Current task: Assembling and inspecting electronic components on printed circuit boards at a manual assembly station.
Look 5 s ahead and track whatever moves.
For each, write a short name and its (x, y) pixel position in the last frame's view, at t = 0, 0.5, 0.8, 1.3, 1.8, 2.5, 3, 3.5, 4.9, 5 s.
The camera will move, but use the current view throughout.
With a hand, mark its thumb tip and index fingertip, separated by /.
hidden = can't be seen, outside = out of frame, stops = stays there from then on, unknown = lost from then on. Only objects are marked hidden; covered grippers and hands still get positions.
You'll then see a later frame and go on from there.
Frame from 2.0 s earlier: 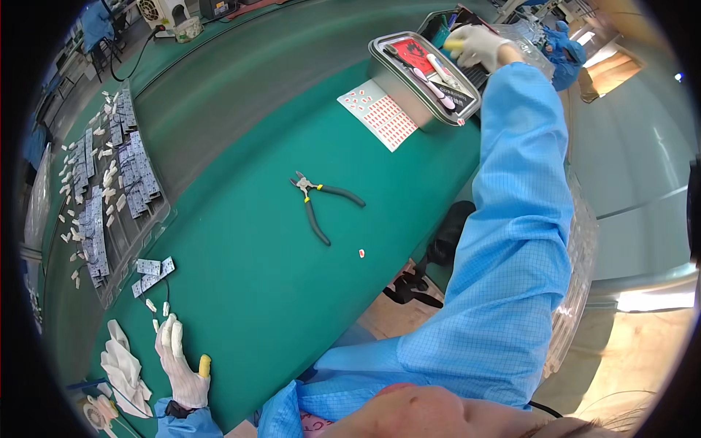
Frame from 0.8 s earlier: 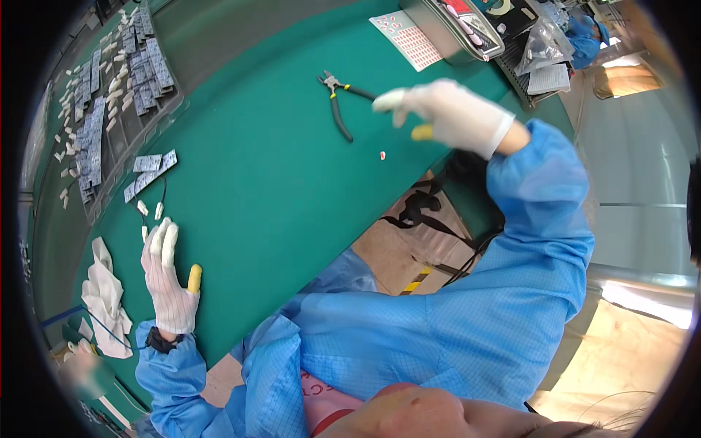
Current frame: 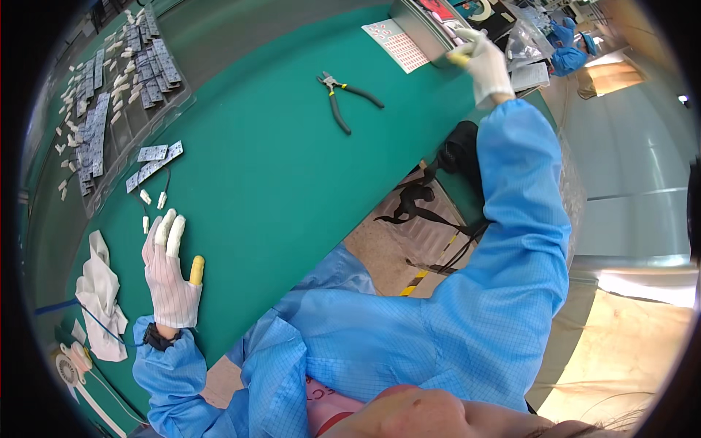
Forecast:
left hand: (193, 258)/(180, 216) (191, 257)/(179, 214) (196, 257)/(180, 215) (193, 258)/(180, 214) (196, 250)/(183, 210) (155, 257)/(173, 254) (176, 290)/(182, 301) (197, 267)/(207, 250) (198, 302)/(199, 299) (196, 302)/(197, 299)
right hand: (451, 54)/(456, 34) (477, 53)/(477, 42) (471, 56)/(482, 45) (474, 62)/(468, 57) (495, 46)/(501, 50) (152, 235)/(100, 238) (145, 245)/(107, 243) (86, 320)/(63, 215) (432, 333)/(436, 322) (398, 340)/(399, 332)

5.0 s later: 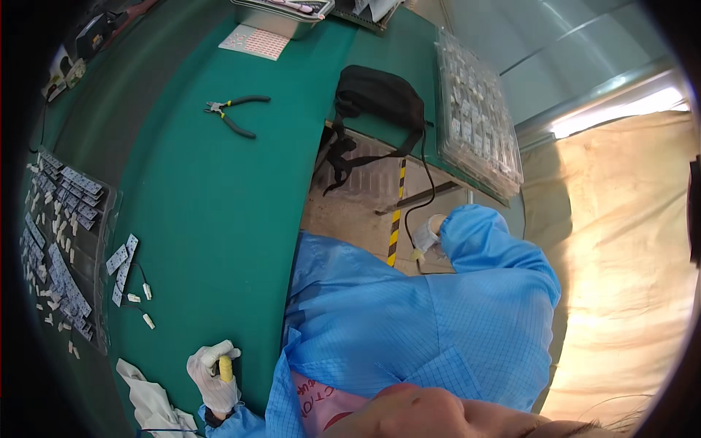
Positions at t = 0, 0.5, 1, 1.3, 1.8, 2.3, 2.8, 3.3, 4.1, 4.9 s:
white wiping cloth: (152, 406) (152, 406) (152, 406) (152, 406) (152, 406) (152, 406) (152, 406) (152, 406) outside (179, 410)
left hand: (227, 352)/(226, 348) (221, 350)/(223, 343) (219, 340)/(224, 334) (218, 342)/(225, 336) (218, 342)/(224, 334) (218, 339)/(224, 331) (223, 333)/(226, 324) (229, 332)/(215, 321) outside (208, 414)/(185, 409)
right hand: (411, 279)/(408, 272) (406, 271)/(397, 270) (395, 142)/(400, 114) (389, 107)/(398, 75) (398, 108)/(404, 80) (357, 137)/(352, 101) (274, 177)/(261, 149) (276, 169)/(269, 139) (275, 163)/(266, 151) (286, 173)/(270, 169)

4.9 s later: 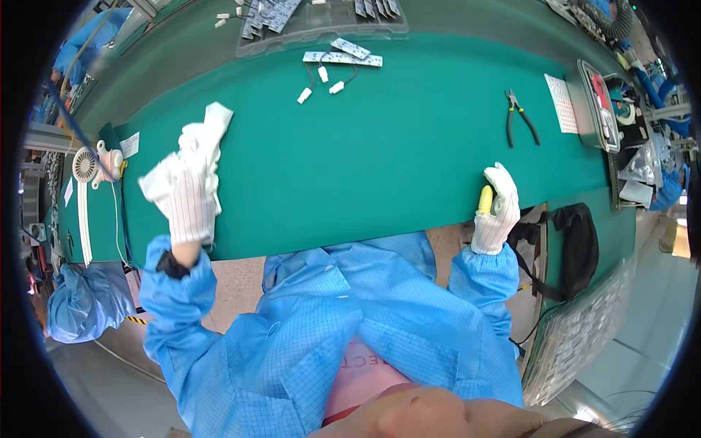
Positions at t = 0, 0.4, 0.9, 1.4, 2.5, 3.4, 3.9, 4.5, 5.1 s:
white wiping cloth: (195, 153) (345, 183) (472, 176) (360, 178) (378, 186) (434, 51) (419, 133) (389, 210) (384, 190)
pink and black toothbrush: hidden hidden hidden hidden (452, 63) (514, 19) (544, 37) (413, 109) (422, 89)
left hand: (205, 186)/(201, 160) (355, 218)/(368, 193) (472, 161)/(485, 153) (342, 172)/(361, 156) (349, 190)/(377, 163) (442, 54)/(439, 29) (412, 141)/(438, 121) (380, 246)/(398, 229) (378, 206)/(395, 185)
right hand: (490, 188)/(491, 172) (415, 202)/(414, 190) (565, 84)/(569, 62) (604, 107)/(604, 107) (475, 74)/(476, 70) (522, 40)/(519, 19) (544, 54)/(544, 35) (444, 114)/(425, 103) (451, 105)/(438, 89)

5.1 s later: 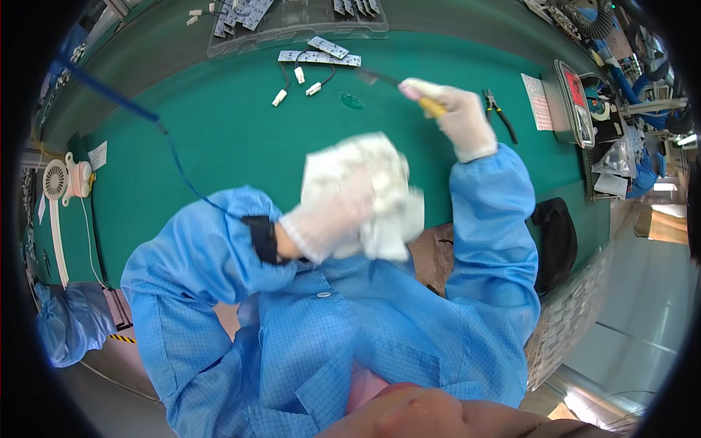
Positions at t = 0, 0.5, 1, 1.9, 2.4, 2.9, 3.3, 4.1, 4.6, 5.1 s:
white wiping cloth: (364, 192) (392, 179) (323, 194) (398, 183) (236, 208) (100, 248) (90, 260) (123, 121) (185, 42) (293, 73)
pink and black toothbrush: (406, 89) (471, 75) (471, 164) (472, 118) (403, 53) (253, 88) (311, 57) (346, 82) (339, 57) (443, 25)
small bunch of circuit boards with white connectors: (321, 56) (321, 56) (321, 56) (321, 56) (321, 56) (238, 99) (174, 152) stops
left hand: (359, 209)/(376, 187) (399, 196)/(419, 179) (298, 209)/(303, 200) (375, 239)/(412, 218) (213, 233)/(225, 221) (93, 226)/(87, 209) (60, 241)/(69, 223) (104, 113)/(102, 87) (144, 62)/(150, 46) (318, 81)/(308, 59)
right hand: (433, 105)/(420, 89) (478, 93)/(473, 68) (474, 174)/(465, 157) (478, 132)/(479, 110) (383, 80)/(386, 55) (271, 99)/(258, 82) (328, 65)/(312, 51) (361, 85)/(354, 80) (365, 67)/(344, 55) (452, 57)/(450, 18)

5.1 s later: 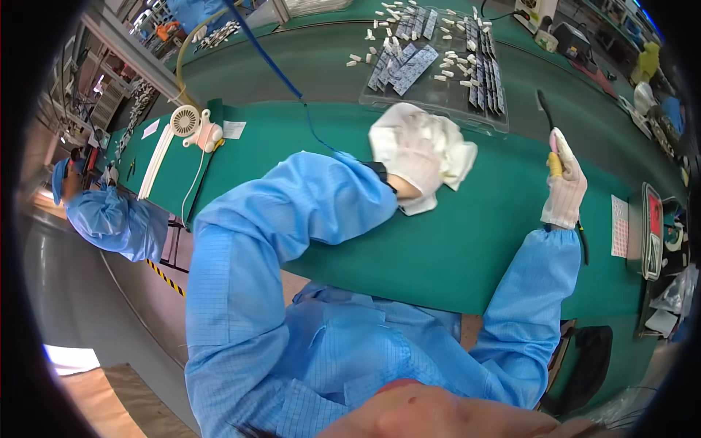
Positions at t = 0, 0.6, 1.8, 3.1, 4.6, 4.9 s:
white wiping cloth: (425, 145) (424, 155) (501, 255) (495, 256) (577, 191) (561, 167)
pink and black toothbrush: (552, 138) (596, 152) (605, 253) (598, 221) (625, 317) (623, 314)
cutting pliers with black and yellow handles: (582, 239) (582, 239) (582, 239) (582, 239) (643, 281) (639, 282)
left hand: (442, 160)/(440, 138) (420, 179)/(427, 154) (476, 279)/(496, 290) (468, 274)/(487, 277) (568, 188)/(570, 181) (556, 167)/(575, 171)
right hand: (553, 170)/(559, 132) (588, 170)/(601, 148) (606, 271)/(611, 254) (596, 221)/(601, 226) (616, 300)/(620, 295) (614, 296)/(614, 289)

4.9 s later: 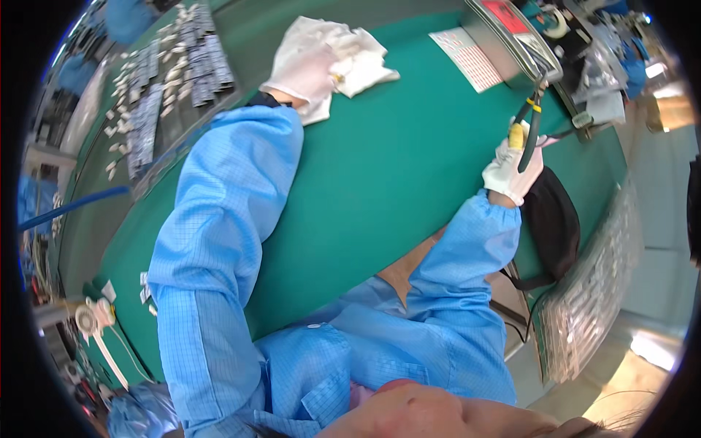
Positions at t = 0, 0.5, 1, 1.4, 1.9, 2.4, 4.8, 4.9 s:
white wiping cloth: (340, 60) (349, 162) (436, 318) (301, 310) (254, 290) (257, 286) hidden hidden
pink and black toothbrush: (548, 140) (514, 87) (418, 65) (496, 26) (504, 19) hidden hidden hidden
cutting pliers with black and yellow handles: (532, 112) (465, 85) (372, 93) (364, 96) stops
small bunch of circuit boards with white connectors: (146, 288) (146, 288) (146, 288) (146, 288) (146, 288) (146, 288) (161, 266) (167, 266)
left hand: (333, 66)/(359, 49) (344, 205)/(358, 188) (425, 321)/(432, 313) (299, 336)/(324, 323) (239, 305)/(251, 298) (244, 299)/(252, 295) (153, 281)/(147, 260) (159, 276)/(153, 255)
right hand: (518, 131)/(512, 122) (492, 100)/(490, 86) (415, 83)/(426, 77) (507, 37)/(502, 30) (511, 22)/(516, 19) (501, 19)/(496, 14) (420, 215)/(425, 207) (415, 229)/(417, 219)

